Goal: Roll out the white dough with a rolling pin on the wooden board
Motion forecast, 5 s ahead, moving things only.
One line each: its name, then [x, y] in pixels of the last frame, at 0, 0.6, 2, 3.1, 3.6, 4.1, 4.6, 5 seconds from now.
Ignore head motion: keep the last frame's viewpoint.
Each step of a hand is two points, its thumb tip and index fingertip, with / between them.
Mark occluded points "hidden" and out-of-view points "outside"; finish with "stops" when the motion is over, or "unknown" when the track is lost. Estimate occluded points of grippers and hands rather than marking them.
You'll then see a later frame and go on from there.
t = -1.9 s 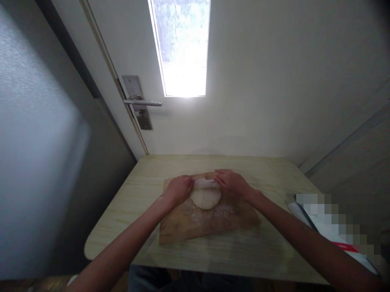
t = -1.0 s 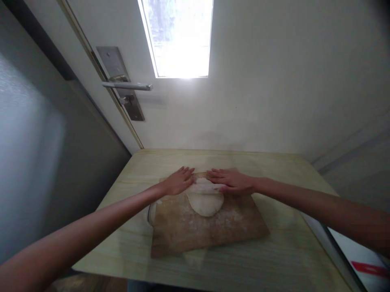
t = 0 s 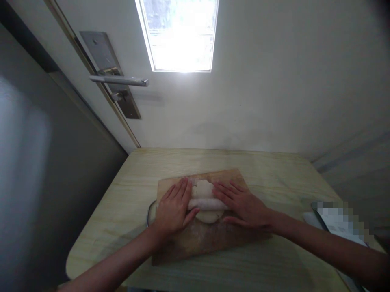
wooden rolling pin: [207, 204] [206, 216] [215, 234] [211, 208] [213, 216] [211, 226] [212, 237] [212, 216]
left hand: [198, 209]/[192, 184] [198, 231]/[195, 201] [190, 246]/[196, 228] [198, 195]/[191, 188] [200, 212]/[195, 188] [199, 234]/[193, 203] [191, 255]/[194, 231] [200, 243]/[201, 228]
right hand: [224, 224]/[212, 193] [228, 250]/[214, 210] [236, 236]/[233, 226] [226, 205]/[217, 182] [226, 221]/[219, 192] [227, 238]/[219, 202] [237, 238]/[227, 221] [231, 199]/[225, 195]

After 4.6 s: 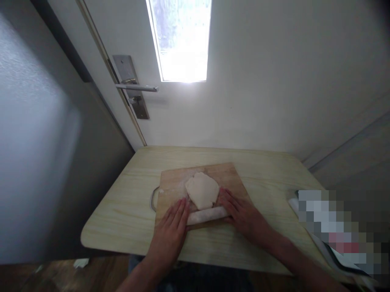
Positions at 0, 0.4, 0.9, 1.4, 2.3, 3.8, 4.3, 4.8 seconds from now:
wooden rolling pin: [206, 215] [206, 197] [205, 190] [206, 193] [213, 190] [224, 202] [226, 203] [213, 194]
left hand: [187, 229]/[190, 209] [195, 217]/[196, 206] [204, 206]/[194, 183] [206, 207]/[197, 183] [216, 216]/[211, 194] [255, 243]/[240, 208] [207, 221]/[222, 209] [204, 188]/[205, 173]
right hand: [227, 217]/[219, 203] [223, 184]/[217, 181] [201, 153]/[204, 150] [207, 162]/[205, 154] [216, 163]/[208, 161] [236, 173]/[228, 168] [239, 200]/[236, 192] [227, 204]/[229, 200]

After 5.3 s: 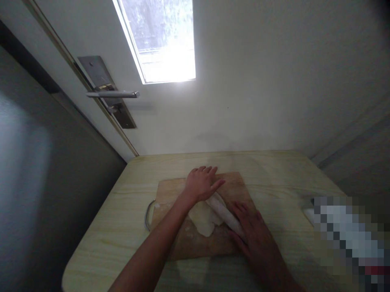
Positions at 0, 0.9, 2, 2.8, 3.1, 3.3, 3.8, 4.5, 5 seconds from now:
wooden rolling pin: [223, 213] [225, 210] [229, 204] [223, 200] [204, 197] [200, 190] [203, 216] [199, 201] [199, 208]
left hand: [225, 181]/[218, 169] [228, 169]/[219, 167] [235, 162]/[226, 167] [210, 178]/[201, 184] [190, 187]/[181, 196] [190, 182]/[185, 184] [186, 218]/[185, 196] [187, 194]/[181, 180] [182, 201]/[178, 187]
right hand: [231, 231]/[231, 208] [234, 229]/[234, 203] [240, 219]/[236, 198] [238, 211]/[231, 198] [214, 203]/[209, 184] [208, 184]/[210, 170] [217, 226]/[217, 199] [208, 201]/[210, 184] [210, 208]/[211, 188]

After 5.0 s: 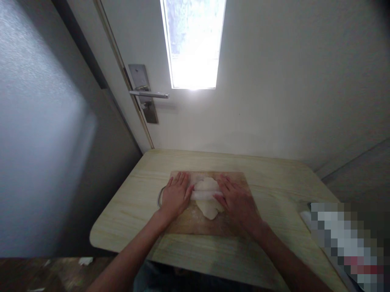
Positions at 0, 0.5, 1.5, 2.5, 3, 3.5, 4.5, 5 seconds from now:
wooden rolling pin: [206, 195] [202, 203] [212, 193] [206, 185] [205, 179] [208, 189] [207, 194] [212, 195]
left hand: [192, 187]/[188, 176] [191, 192]/[191, 177] [199, 187]/[197, 176] [194, 179]/[193, 175] [195, 167]/[192, 161] [195, 188]/[192, 179] [190, 188]/[186, 189] [197, 187]/[192, 194]
right hand: [216, 195]/[217, 181] [210, 221]/[219, 199] [228, 193]/[226, 183] [220, 183]/[219, 178] [214, 168]/[214, 168] [222, 196]/[220, 185] [224, 198]/[224, 190] [230, 189]/[230, 193]

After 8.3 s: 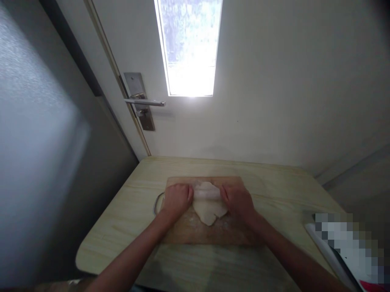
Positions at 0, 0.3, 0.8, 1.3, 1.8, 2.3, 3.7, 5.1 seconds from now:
wooden rolling pin: [207, 195] [209, 202] [206, 194] [205, 195] [237, 176] [232, 177] [211, 205] [208, 214]
left hand: [191, 187]/[187, 194] [193, 203]/[187, 204] [191, 184]/[185, 195] [184, 176]/[187, 189] [183, 199]/[189, 200] [201, 195]/[195, 189] [195, 193]/[193, 195] [193, 204]/[190, 188]
right hand: [222, 189]/[224, 194] [224, 205]/[226, 201] [220, 186]/[223, 190] [219, 194]/[221, 193] [244, 188]/[241, 195] [243, 190]/[241, 198] [220, 212]/[223, 206] [215, 230]/[219, 201]

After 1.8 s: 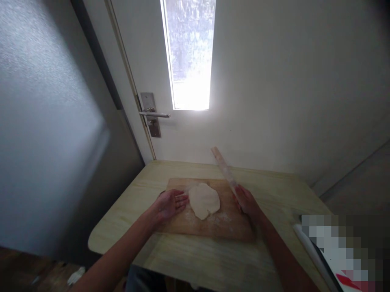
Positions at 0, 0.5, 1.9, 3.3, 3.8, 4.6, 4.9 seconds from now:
wooden rolling pin: [229, 178] [224, 178] [205, 201] [202, 209] [197, 218] [201, 200] [201, 199]
left hand: [181, 194]/[186, 196] [197, 193]/[193, 188] [192, 190]/[190, 192] [189, 199]/[188, 187] [186, 221]/[182, 202] [186, 201]/[183, 197] [193, 196]/[191, 183]
right hand: [234, 187]/[233, 195] [233, 189]/[233, 197] [213, 208]/[216, 204] [207, 223]/[212, 198] [209, 233]/[212, 209] [218, 210]/[217, 203] [208, 210]/[213, 193]

